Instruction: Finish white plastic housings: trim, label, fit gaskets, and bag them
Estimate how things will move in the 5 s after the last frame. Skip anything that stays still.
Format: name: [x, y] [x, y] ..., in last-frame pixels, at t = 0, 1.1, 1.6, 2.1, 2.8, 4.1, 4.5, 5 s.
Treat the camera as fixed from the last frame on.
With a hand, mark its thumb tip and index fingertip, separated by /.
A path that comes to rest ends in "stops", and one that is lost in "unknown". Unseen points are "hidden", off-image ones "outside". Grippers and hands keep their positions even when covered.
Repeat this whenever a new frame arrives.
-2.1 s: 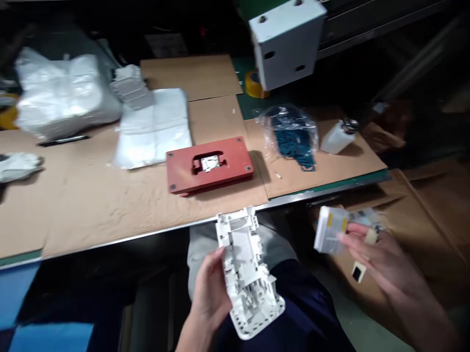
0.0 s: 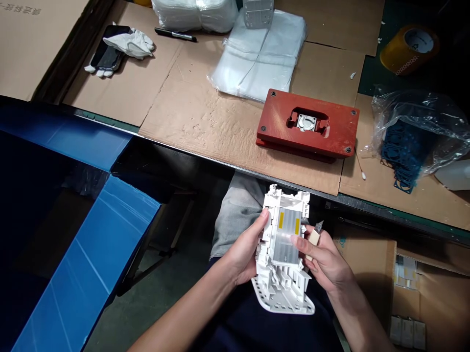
white plastic housing: [283, 249] [266, 260] [265, 258] [262, 262] [258, 258] stops
grey metal plate with yellow labels: [286, 236] [267, 248] [266, 245] [265, 248] [260, 252] [258, 249] [258, 253] [256, 249]
cream utility knife: [314, 240] [296, 260] [293, 255] [290, 262] [294, 258] [287, 252] [282, 264] [277, 263]
left hand: [269, 209]/[296, 223] [287, 276]/[271, 236] [284, 278]/[270, 236] [284, 282]/[270, 238] [273, 263]/[254, 218] [269, 278]/[255, 237] stops
right hand: [289, 241]/[285, 232] [274, 258]/[267, 242] [271, 257]/[266, 242] [270, 261]/[268, 249] [273, 251]/[270, 241] [265, 256]/[263, 242] [262, 271]/[260, 249] [262, 265]/[258, 247]

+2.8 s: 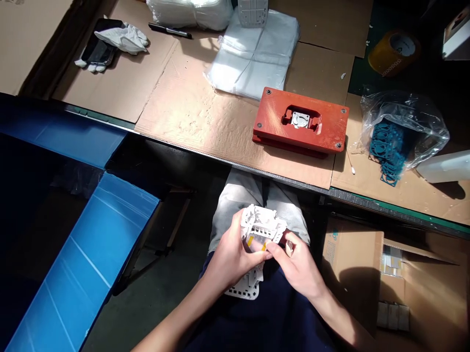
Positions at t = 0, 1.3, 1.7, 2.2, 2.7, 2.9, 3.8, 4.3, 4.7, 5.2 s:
white plastic housing: [255, 249] [251, 250] [253, 253] [251, 251] [253, 258] [252, 255] [257, 271] [253, 222] [266, 196] [266, 171]
grey metal plate with yellow labels: [257, 243] [255, 241] [255, 245] [253, 242] [255, 249] [253, 245] [258, 265] [248, 213] [257, 194] [262, 162]
cream utility knife: [289, 247] [282, 242] [278, 254] [273, 254] [277, 264] [276, 258] [291, 267] [373, 187] [363, 205] [351, 226]
strip of teal gaskets: hidden hidden hidden hidden hidden hidden hidden hidden [398, 134] [364, 171]
left hand: [270, 253]/[251, 212] [266, 268]/[252, 230] [268, 270]/[249, 228] [268, 269]/[252, 228] [270, 276]/[254, 236] [269, 271]/[252, 232] [272, 268]/[255, 231] [263, 206]/[248, 192] [267, 176]/[258, 170] [261, 139]/[268, 132]
right hand: [269, 241]/[267, 234] [261, 247]/[259, 234] [259, 262]/[257, 242] [259, 257]/[255, 239] [260, 266]/[258, 251] [259, 261]/[255, 244] [270, 259]/[265, 250] [356, 177]/[345, 176] [387, 140]/[396, 141] [339, 203]/[335, 197]

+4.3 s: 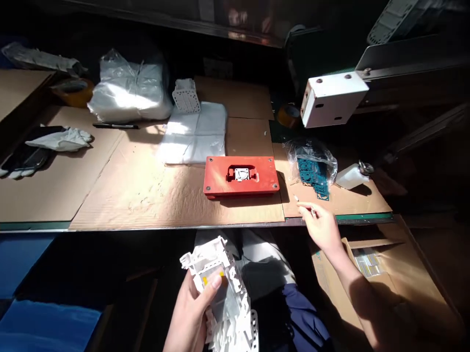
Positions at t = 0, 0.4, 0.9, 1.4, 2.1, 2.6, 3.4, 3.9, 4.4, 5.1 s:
white plastic housing: [222, 295] [230, 258] [225, 232] [229, 227] [228, 286] [221, 293] [224, 296] [223, 296] [226, 295] [220, 291]
grey metal plate with yellow labels: [216, 286] [221, 260] [219, 226] [222, 221] [222, 277] hidden hidden hidden hidden hidden
cream utility knife: [314, 213] [313, 231] [312, 254] [302, 260] [309, 258] [295, 272] [263, 304] [262, 303] [265, 301] [259, 306]
strip of teal gaskets: hidden [312, 170] [295, 210] [278, 219] [276, 224] [265, 229] stops
single teal gasket: hidden hidden hidden hidden hidden hidden [227, 295] [227, 295] [228, 294] [221, 287]
left hand: [226, 273]/[215, 258] [224, 240]/[220, 232] [211, 208]/[219, 196] [216, 205]/[222, 196] [225, 261]/[222, 248] [235, 292]/[224, 282] [236, 301]/[224, 291] [236, 315]/[223, 291] [233, 301]/[223, 290] [229, 291]/[219, 284]
right hand: [299, 209]/[294, 209] [311, 172]/[317, 170] [295, 238]/[295, 229] [285, 251]/[285, 239] [290, 250]/[287, 244] unknown

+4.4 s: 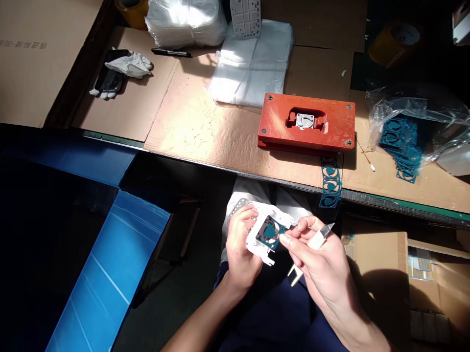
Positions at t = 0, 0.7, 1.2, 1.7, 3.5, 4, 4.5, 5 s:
white plastic housing: [267, 233] [262, 228] [291, 204] [366, 78] [220, 181] [228, 217] [229, 221] [245, 226]
grey metal plate with yellow labels: hidden hidden [292, 202] hidden [217, 176] [228, 216] [228, 219] [238, 219]
cream utility knife: [312, 251] [306, 254] [336, 227] outside hidden [246, 76] [262, 69] [296, 54]
single teal gasket: [271, 233] [264, 225] [250, 192] hidden [184, 169] [213, 199] [213, 200] [214, 191]
clear plastic bag: hidden hidden hidden hidden [231, 58] [241, 73] [246, 83] [256, 102]
left hand: [273, 240]/[265, 228] [270, 231]/[261, 222] [288, 204]/[270, 172] [245, 201]/[240, 189] [218, 167]/[212, 161] [237, 211]/[237, 195] [235, 216]/[239, 199] [239, 215]/[254, 195]
right hand: [282, 234]/[296, 235] [281, 246]/[273, 223] [339, 198]/[325, 176] [405, 62]/outside [254, 82]/[263, 88] [244, 93]/[249, 88] unknown

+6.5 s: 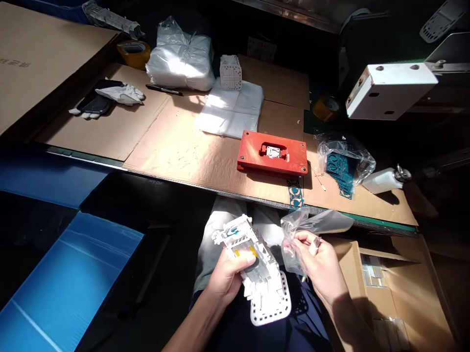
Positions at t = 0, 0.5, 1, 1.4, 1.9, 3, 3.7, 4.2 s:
white plastic housing: [254, 269] [259, 258] [253, 253] [262, 251] [246, 251] [253, 264] [273, 237] [239, 268]
grey metal plate with yellow labels: [250, 260] [256, 253] [250, 245] [258, 243] [247, 243] hidden hidden hidden
cream utility knife: [314, 248] [304, 244] [301, 243] [299, 242] [318, 236] [298, 280] [303, 252] [282, 286]
single teal gasket: [235, 232] [242, 225] [239, 216] [247, 218] [243, 212] hidden hidden hidden
clear plastic bag: [312, 233] [292, 231] [290, 226] [288, 222] [295, 219] [280, 236] [264, 240] [237, 260]
left hand: [258, 257]/[258, 241] [265, 252]/[263, 237] [258, 241]/[260, 228] [266, 240]/[266, 228] [251, 248]/[249, 226] [259, 243]/[249, 232] [261, 262]/[255, 288] [231, 232]/[246, 239]

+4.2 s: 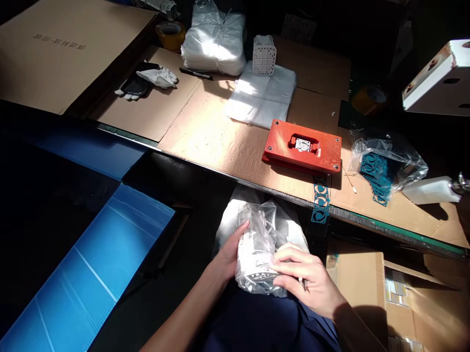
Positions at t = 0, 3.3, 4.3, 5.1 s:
cream utility knife: [303, 283] outside [303, 217] [301, 215]
white plastic housing: hidden outside [271, 239] [275, 234]
right hand: [278, 280]/[270, 275] [449, 57]/[449, 27] [285, 216]/[286, 211] [289, 218]/[279, 212]

